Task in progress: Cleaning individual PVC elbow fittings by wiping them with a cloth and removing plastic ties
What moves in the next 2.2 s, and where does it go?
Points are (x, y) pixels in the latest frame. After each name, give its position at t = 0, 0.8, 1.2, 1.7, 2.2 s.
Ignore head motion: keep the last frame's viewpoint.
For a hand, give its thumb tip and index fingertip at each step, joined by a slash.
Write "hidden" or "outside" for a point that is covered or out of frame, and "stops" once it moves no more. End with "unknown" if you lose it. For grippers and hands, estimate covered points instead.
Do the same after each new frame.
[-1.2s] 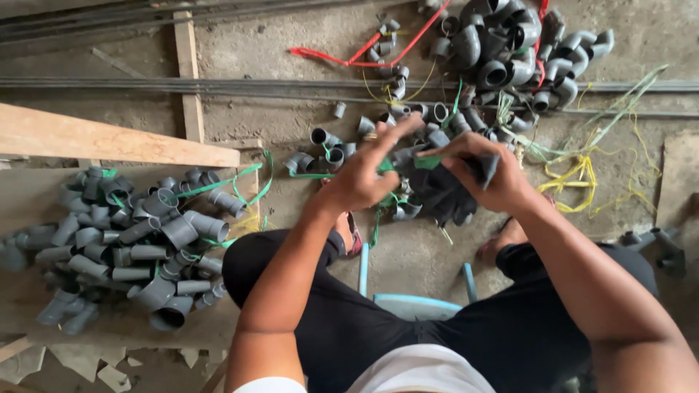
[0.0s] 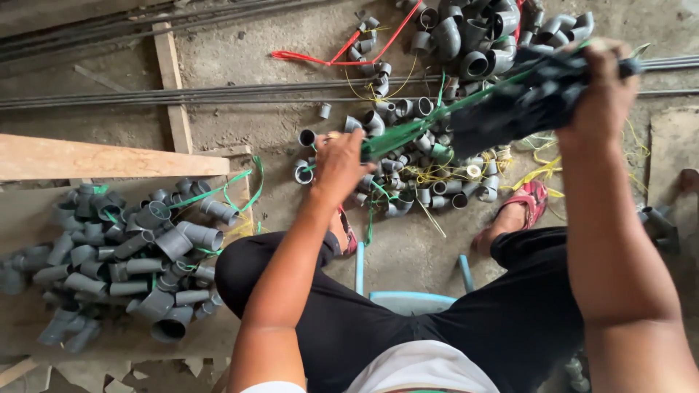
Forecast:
dark gray cloth: (524, 100) (497, 131) (436, 107) (390, 94) hidden
green plastic tie: (421, 126) (405, 122) (371, 117) (341, 93) (200, 92)
left hand: (377, 168)/(368, 138) (291, 105)/(308, 107) (303, 139)/(301, 123) (339, 131)/(328, 165) (270, 97)/(269, 82)
right hand: (590, 49)/(597, 56) (523, 82)/(530, 86) (445, 58)/(446, 59) (386, 53)/(391, 47) (383, 146)/(376, 124)

